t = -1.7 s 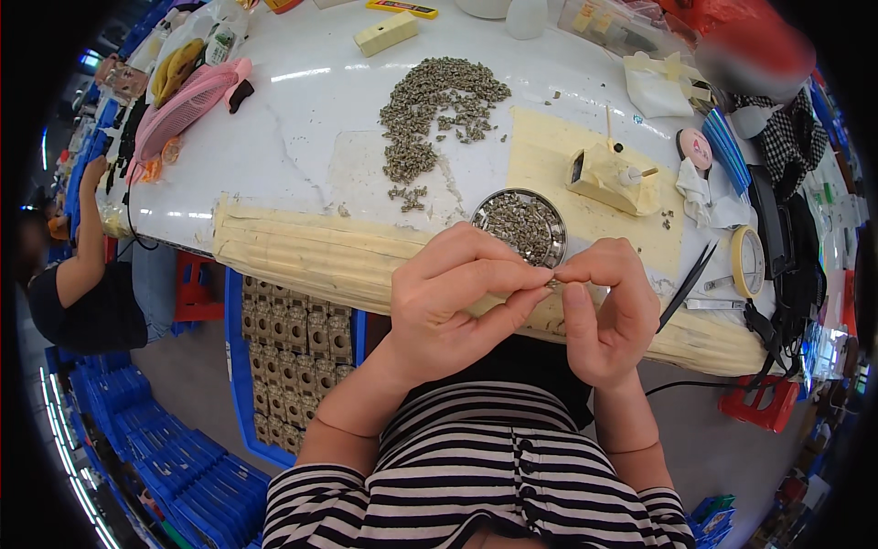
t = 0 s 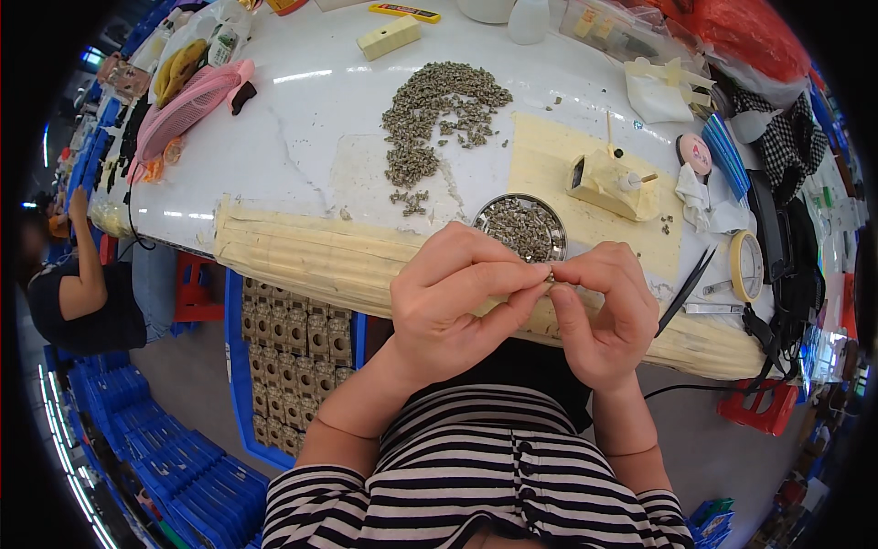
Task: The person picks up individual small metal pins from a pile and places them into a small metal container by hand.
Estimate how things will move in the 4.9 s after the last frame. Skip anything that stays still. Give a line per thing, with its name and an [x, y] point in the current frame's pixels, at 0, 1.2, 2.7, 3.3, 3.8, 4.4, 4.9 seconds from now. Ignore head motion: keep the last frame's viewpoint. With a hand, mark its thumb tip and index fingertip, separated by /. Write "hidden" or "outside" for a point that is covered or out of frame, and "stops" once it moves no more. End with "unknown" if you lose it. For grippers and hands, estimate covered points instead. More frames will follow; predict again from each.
small metal pin: [550, 277] [574, 232] [577, 236] [575, 237] [576, 243] [571, 232] [578, 246]
needle applicator with tan handle: [646, 180] [668, 197] [625, 223] [668, 193] [648, 186] stops
right hand: [545, 287]/[556, 270] [673, 196]/[685, 197] [632, 215]/[639, 217] [674, 190]/[683, 196] [588, 236]/[580, 229] [576, 254]/[586, 229] [571, 257]/[578, 233]

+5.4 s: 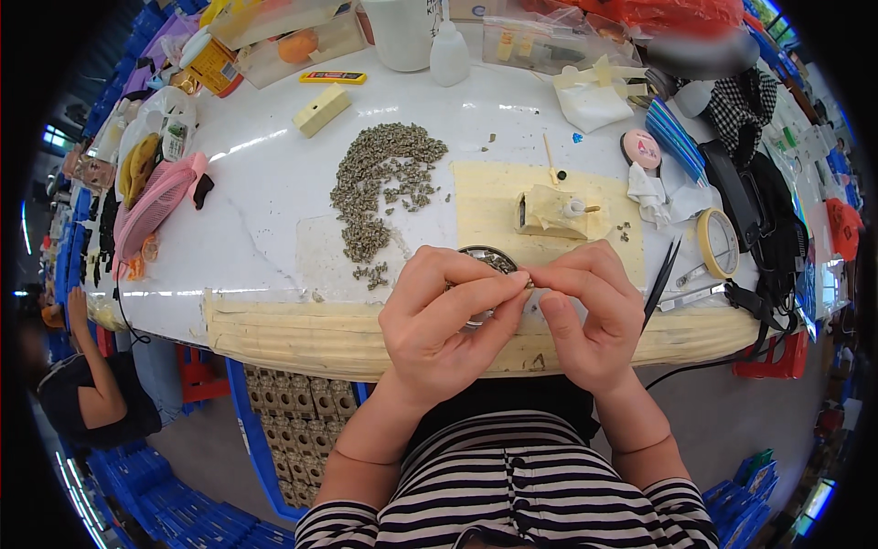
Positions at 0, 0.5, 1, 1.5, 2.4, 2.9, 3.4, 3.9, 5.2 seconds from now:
needle applicator with tan handle: [591, 209] [591, 209] [591, 209] [591, 209] [591, 209] [591, 209] [591, 209] [590, 209] [571, 268]
right hand: [526, 300]/[528, 272] [536, 302]/[536, 274] [531, 295]/[531, 276] [533, 300]/[535, 273] [547, 288]/[535, 274] [545, 289]/[535, 272] [551, 283]/[542, 265] [600, 214]/[608, 202] [572, 262]/[581, 255]

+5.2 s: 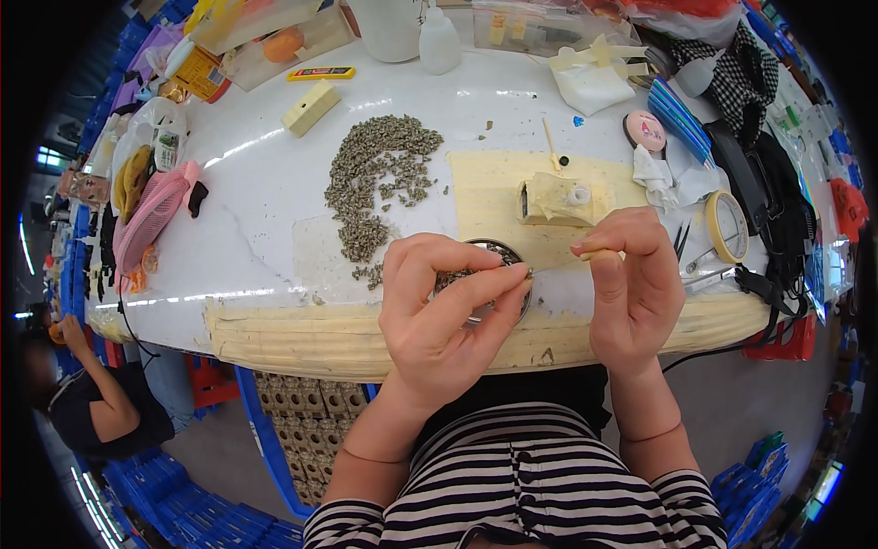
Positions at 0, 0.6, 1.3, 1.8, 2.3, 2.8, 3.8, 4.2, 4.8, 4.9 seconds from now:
small metal pin: hidden [528, 275] [512, 291] [511, 288] [510, 286] [504, 286] hidden hidden [507, 281] [507, 278]
needle applicator with tan handle: [578, 259] [629, 199] [595, 195] stops
right hand: [578, 253]/[588, 246] [638, 195]/[649, 197] [518, 290]/[528, 282] [508, 304]/[516, 278] [516, 298]/[522, 286] [513, 299]/[523, 273] [504, 308]/[516, 280] [508, 306]/[527, 278] [510, 300]/[524, 272] [515, 294]/[529, 269]

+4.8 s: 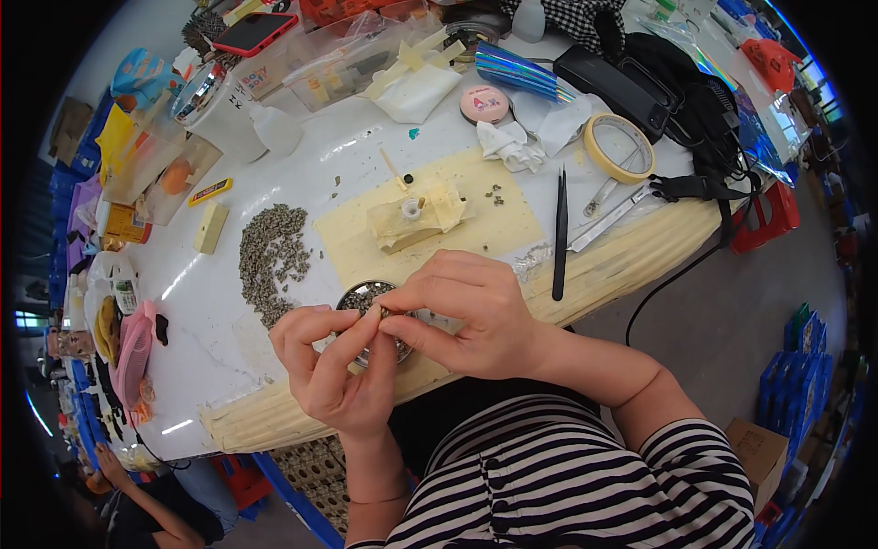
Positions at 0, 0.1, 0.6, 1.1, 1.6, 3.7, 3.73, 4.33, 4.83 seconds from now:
small metal pin: [383, 313] [382, 310] [376, 313] [395, 303] stops
right hand: [391, 327]/[388, 301] [392, 321]/[388, 297] [389, 325]/[381, 299] [403, 316]/[395, 295] stops

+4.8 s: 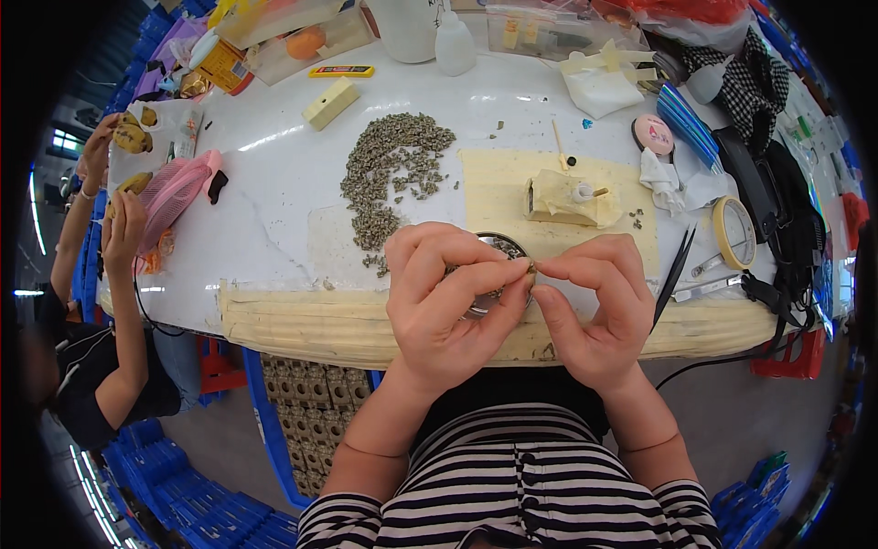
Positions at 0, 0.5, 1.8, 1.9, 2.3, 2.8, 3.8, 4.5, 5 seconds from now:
needle applicator with tan handle: [598, 192] [598, 192] [598, 192] [598, 192] [598, 192] [598, 192] [598, 192] [610, 195] [584, 259]
right hand: [531, 289]/[541, 263] [532, 289]/[533, 263] [529, 287]/[540, 260] [534, 288]/[545, 264] [533, 285]/[544, 258] [533, 295]/[539, 267] [542, 284]/[549, 256] [616, 203]/[627, 193] [585, 252]/[595, 245]

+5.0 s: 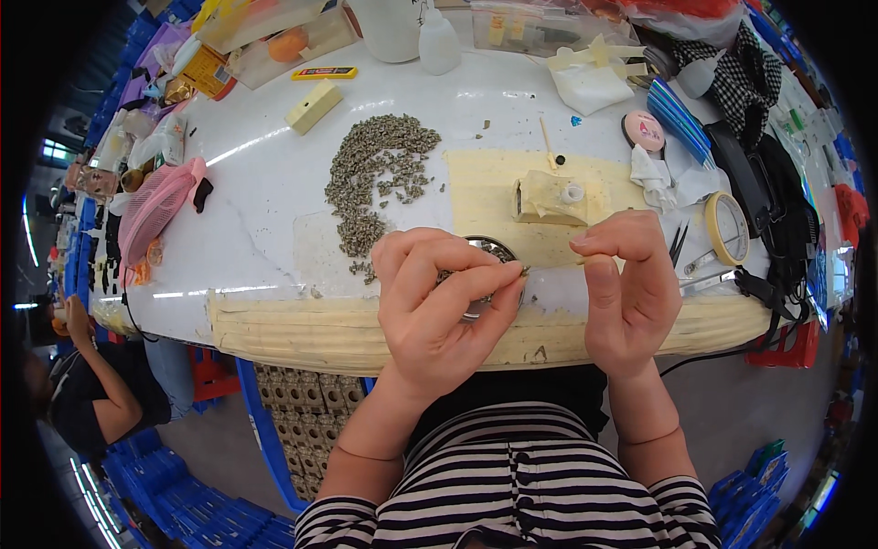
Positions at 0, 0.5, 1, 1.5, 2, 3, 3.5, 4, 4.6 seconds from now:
small metal pin: [525, 270] [526, 270] [522, 272] [519, 273] [514, 274] [505, 274] [510, 274] stops
needle applicator with tan handle: [575, 262] [573, 260] [612, 201] [589, 192] stops
left hand: [503, 281]/[509, 271] [503, 280]/[509, 270] [500, 279]/[504, 272] [504, 281]/[503, 272] [505, 282]/[504, 270] [495, 284]/[490, 273] [497, 286]/[494, 270] stops
right hand: [575, 255]/[585, 248] [573, 253]/[583, 248] [619, 201]/[634, 198] [545, 269]/[546, 256] [523, 298]/[520, 272] [504, 316]/[506, 283] [499, 318]/[506, 293] [517, 292]/[527, 267] [519, 291]/[520, 266]

